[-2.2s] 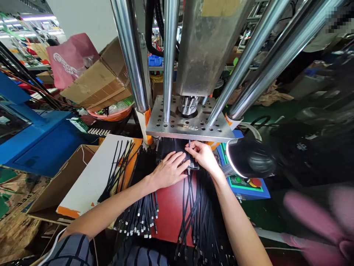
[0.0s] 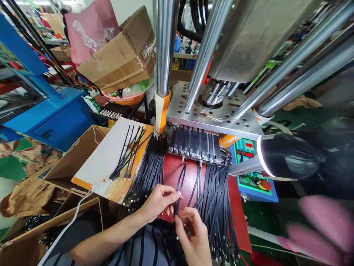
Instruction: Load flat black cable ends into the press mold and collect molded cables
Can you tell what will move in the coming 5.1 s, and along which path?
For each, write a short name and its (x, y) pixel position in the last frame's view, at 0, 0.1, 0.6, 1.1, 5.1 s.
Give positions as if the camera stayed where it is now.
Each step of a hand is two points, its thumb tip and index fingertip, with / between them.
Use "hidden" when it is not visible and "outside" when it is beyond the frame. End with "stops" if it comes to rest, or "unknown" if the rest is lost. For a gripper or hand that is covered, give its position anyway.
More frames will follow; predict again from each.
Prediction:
flat black cable: (178, 194) (178, 192) (187, 198) (184, 202) hidden
flat black cable: (181, 191) (182, 191) (189, 206) (190, 211) hidden
left hand: (183, 193)/(181, 203) (184, 198)/(181, 207) (189, 209)/(190, 202) (201, 190)/(198, 198) (146, 205)/(143, 216)
right hand: (177, 216)/(179, 219) (175, 222)/(178, 225) (187, 201)/(186, 215) (191, 201)/(185, 200) unknown

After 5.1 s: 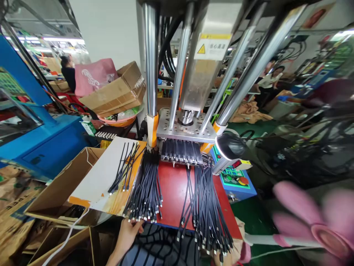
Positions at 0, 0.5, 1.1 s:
left hand: (144, 216)/(142, 230) (144, 217)/(144, 225) (182, 247)/(181, 251)

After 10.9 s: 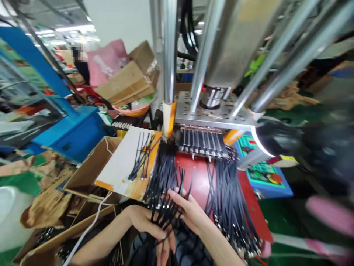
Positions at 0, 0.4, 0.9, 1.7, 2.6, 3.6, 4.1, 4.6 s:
bunch of molded black cables: (168, 209) (144, 161) (138, 161) (142, 157) stops
flat black cable: hidden hidden hidden (174, 175) (178, 183) (183, 191) (194, 202) (196, 186)
flat black cable: hidden hidden hidden (207, 185) (207, 185) (205, 201) (198, 207) (195, 195)
left hand: (164, 223)/(165, 220) (125, 170)/(134, 170) (119, 175)/(128, 183) (151, 196)/(157, 197) (181, 219)/(184, 224) (192, 220)/(195, 230) (193, 231)/(195, 252) (186, 232)/(183, 242)
right hand: (169, 191)/(164, 196) (140, 146)/(140, 151) (140, 146)/(141, 157) (180, 188)/(180, 185) (186, 205)/(186, 205) (195, 238)/(190, 258) (197, 257)/(190, 243) (193, 196)/(191, 205)

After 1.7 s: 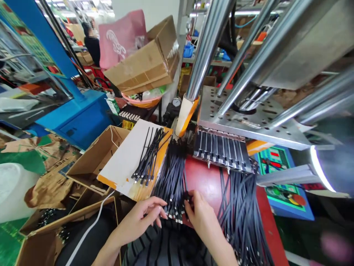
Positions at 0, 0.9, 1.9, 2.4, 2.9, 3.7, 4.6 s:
flat black cable: (185, 181) (189, 191) (195, 203) (210, 221) (213, 202) (219, 210) (202, 146)
flat black cable: (223, 196) (223, 196) (222, 220) (219, 234) (215, 216) (231, 220) (215, 152)
left hand: (161, 206)/(166, 206) (195, 241)/(195, 243) (205, 241)/(206, 249) (211, 262)/outside (198, 254)/(194, 265) (234, 200)/(234, 206) (206, 134)/(206, 133)
right hand: (190, 196)/(190, 193) (197, 219)/(196, 217) (208, 262)/outside outside/(201, 265) (212, 216)/(207, 225) (221, 218)/(217, 210) (217, 150)/(222, 161)

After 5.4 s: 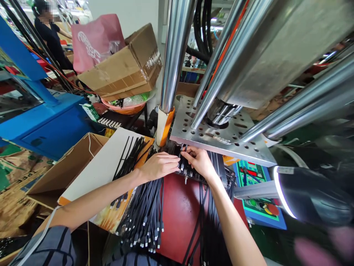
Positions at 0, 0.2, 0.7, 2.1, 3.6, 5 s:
flat black cable: hidden hidden hidden hidden (181, 244) (181, 218)
left hand: (178, 169)/(181, 167) (178, 168)/(180, 166) (179, 180)/(183, 166) (185, 141)/(186, 142) outside (199, 191)/(195, 197)
right hand: (181, 151)/(181, 152) (181, 152)/(181, 151) (184, 152)/(183, 150) (193, 150)/(186, 142) outside (169, 242)/(175, 259)

